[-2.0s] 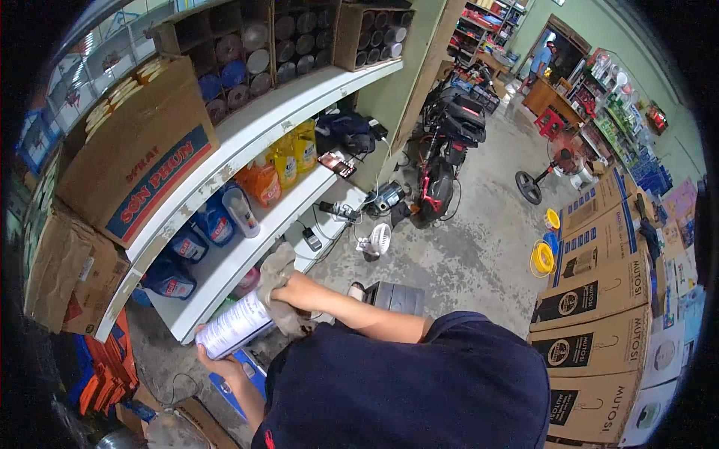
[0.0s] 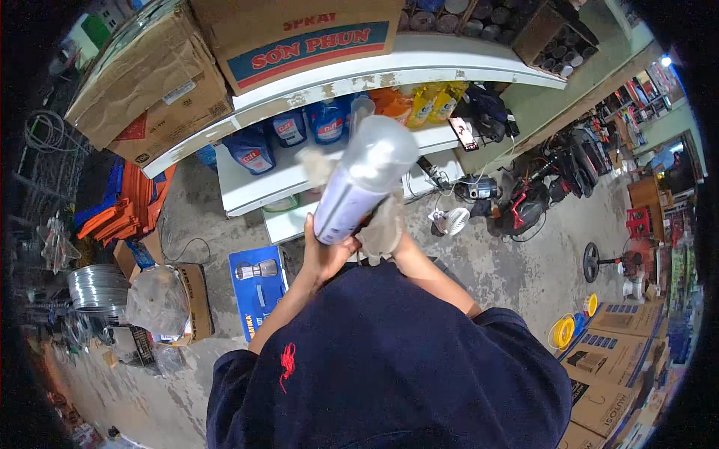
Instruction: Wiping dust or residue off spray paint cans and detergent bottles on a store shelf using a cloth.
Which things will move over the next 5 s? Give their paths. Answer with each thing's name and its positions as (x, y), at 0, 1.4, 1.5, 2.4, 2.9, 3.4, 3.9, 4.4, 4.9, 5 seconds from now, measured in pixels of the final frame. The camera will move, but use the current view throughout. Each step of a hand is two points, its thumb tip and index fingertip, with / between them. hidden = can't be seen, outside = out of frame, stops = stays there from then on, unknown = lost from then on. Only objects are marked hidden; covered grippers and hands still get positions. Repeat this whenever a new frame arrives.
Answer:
spray can with clear cap: (359, 183) (361, 219) (357, 219) (362, 219) (312, 150) (308, 144) stops
gray-brown cloth: (380, 228) hidden hidden (411, 245) (426, 248) (421, 255) (412, 238) (340, 213) (318, 227) (320, 226)
left hand: (308, 213)/(347, 209) (389, 246)/(360, 188) (385, 244)/(356, 177) (360, 239)/(343, 179) (320, 151)/(300, 125) (314, 139)/(292, 120) (316, 145)/(307, 139) (349, 198)/(359, 194) (307, 208)/(320, 208) (312, 207)/(321, 208)
right hand: (361, 205)/(359, 179) (364, 193)/(344, 192) (371, 191)/(354, 189) (411, 216)/(412, 227) (432, 234)/(432, 245) (438, 239)/(435, 251) (427, 221)/(426, 230) (343, 209)/(350, 205) (312, 433)/outside (334, 431)/outside

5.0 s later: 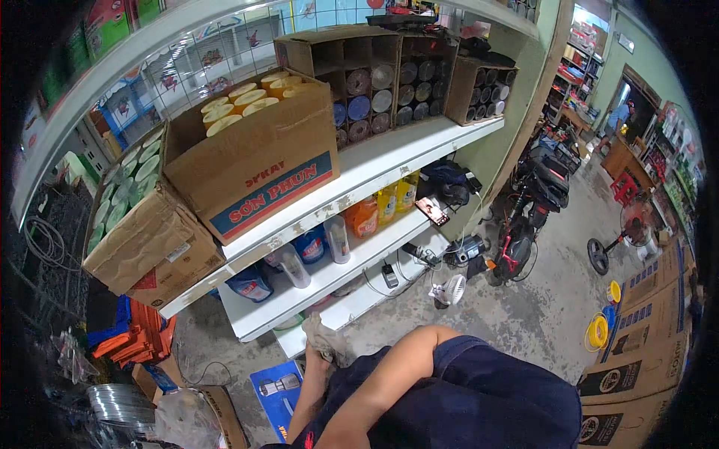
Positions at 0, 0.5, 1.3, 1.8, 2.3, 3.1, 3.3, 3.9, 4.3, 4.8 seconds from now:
gray-brown cloth: (325, 339) (336, 349) (335, 328) (347, 306) (345, 305) (349, 304) (350, 306) (362, 241) (384, 242) (380, 232)
left hand: (313, 325)/(321, 323) (317, 334)/(327, 331) (316, 326)/(318, 323) (327, 300)/(331, 297) (319, 303)/(322, 302) (324, 311)/(326, 306) (329, 311)/(330, 306) (340, 237)/(335, 228) (398, 275)/(380, 264) (377, 268)/(373, 265)
right hand: outside outside (428, 376)/(378, 408) (450, 320)/(414, 343) (406, 241)/(407, 241) (417, 214)/(419, 209) (409, 218)/(411, 217) (391, 261)/(387, 263) (387, 242)/(379, 238) (386, 236)/(378, 223)

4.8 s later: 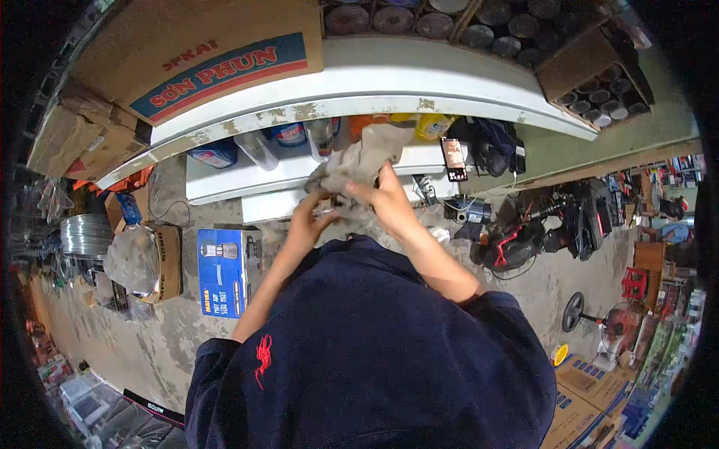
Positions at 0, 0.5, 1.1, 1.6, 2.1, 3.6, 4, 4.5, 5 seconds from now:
gray-brown cloth: (357, 166) (358, 171) (310, 217) (306, 239) (295, 237) (297, 221) (296, 212) (272, 254) (258, 255)
left hand: (333, 205)/(332, 198) (328, 226)/(342, 215) (281, 203)/(307, 201) (276, 235)/(286, 240) (285, 227)/(279, 237) (295, 201)/(293, 213) (281, 211)/(278, 213) (266, 233)/(268, 242) (249, 237)/(255, 244)
right hand: (352, 182)/(360, 155) (370, 161)/(368, 137) (418, 164)/(418, 170) (431, 160)/(439, 160) (566, 261)/(550, 229) (554, 428)/(560, 408) (495, 7)/(489, 13) outside outside

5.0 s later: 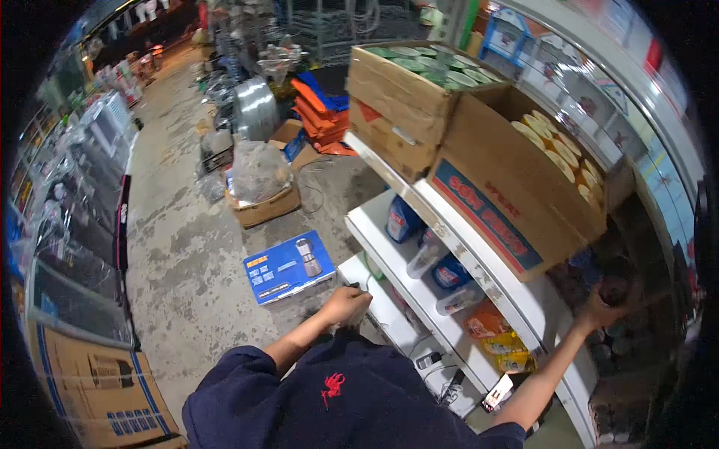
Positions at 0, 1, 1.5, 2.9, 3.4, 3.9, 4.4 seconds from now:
gray-brown cloth: (355, 310) (418, 307) (417, 334) (411, 334) (360, 302) (309, 293) (306, 296)
spray can with maroon cap: (613, 292) (556, 364) (452, 362) (451, 362) (401, 319) (340, 272) (318, 262)
left hand: (367, 297)/(361, 303) (419, 307)/(426, 299) (436, 317)/(445, 320) (426, 315)/(436, 328) (364, 286)/(381, 292) (315, 262)/(329, 262) (303, 261)/(325, 263)
right hand: (602, 274)/(631, 285) (587, 432)/(613, 384) (444, 399)/(484, 365) (450, 398)/(505, 354) (397, 326)/(444, 316) (327, 286)/(365, 239) (306, 273)/(336, 218)

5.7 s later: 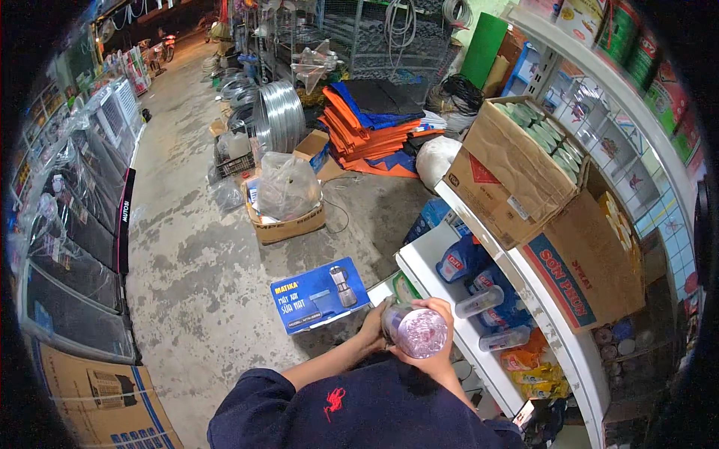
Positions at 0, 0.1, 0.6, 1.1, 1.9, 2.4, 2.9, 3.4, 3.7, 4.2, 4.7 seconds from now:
gray-brown cloth: (388, 323) (384, 326) (386, 321) (391, 322) (397, 338) (400, 322) (408, 317) (424, 337) (426, 340) (428, 367) (458, 376)
spray can with maroon cap: (415, 330) (417, 329) (424, 324) (434, 320) (449, 308) (444, 292) (460, 301) (426, 283) (440, 291) (479, 342) (476, 354)
left hand: (388, 297)/(403, 299) (385, 296)/(400, 300) (386, 293)/(397, 298) (393, 294)/(410, 297) (418, 332)/(426, 322) (414, 305)/(423, 300) (422, 305)/(429, 302) (410, 318)/(423, 300) (421, 317)/(434, 301) (457, 368)/(471, 331) (454, 383)/(467, 354)
right hand: (392, 351)/(432, 303) (404, 354)/(428, 301) (424, 350)/(449, 296) (438, 341)/(468, 293) (497, 278)/(465, 260) (480, 254)/(470, 252) (489, 271)/(491, 261) (429, 307)/(423, 297) (436, 333)/(432, 321) (467, 346)/(456, 333) (474, 369)/(467, 361)

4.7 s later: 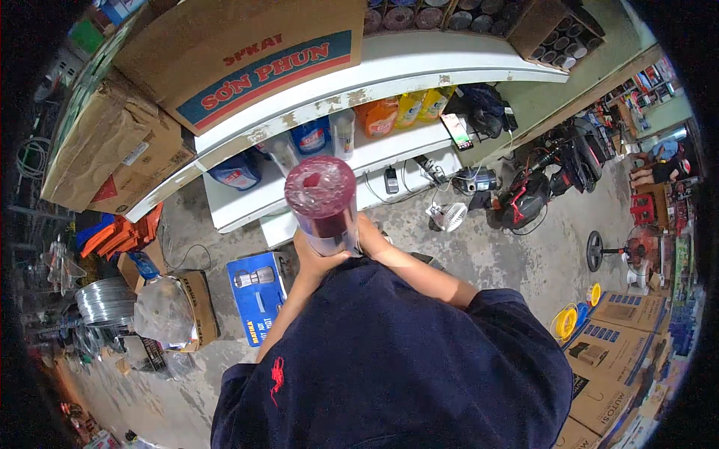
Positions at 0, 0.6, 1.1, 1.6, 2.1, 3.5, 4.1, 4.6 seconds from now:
gray-brown cloth: (343, 239) (374, 199) (379, 214) (409, 189) (426, 140) (407, 160) hidden hidden
spray can with maroon cap: (325, 207) (332, 173) (343, 146) (388, 147) (406, 127) (392, 169) (374, 206) (385, 201)
left hand: (348, 251)/(322, 216) (358, 204)/(325, 179) (375, 170)/(338, 141) (412, 161)/(383, 142) (410, 140)/(397, 124) (394, 172)/(383, 157) (389, 215)/(365, 194) (399, 218)/(371, 193)
right hand: (343, 215)/(333, 216) (367, 217)/(356, 203) (381, 148)/(343, 157) (397, 159)/(379, 163) (421, 158)/(424, 130) (410, 163)/(406, 142) (436, 144)/(441, 140) (405, 164)/(398, 166)

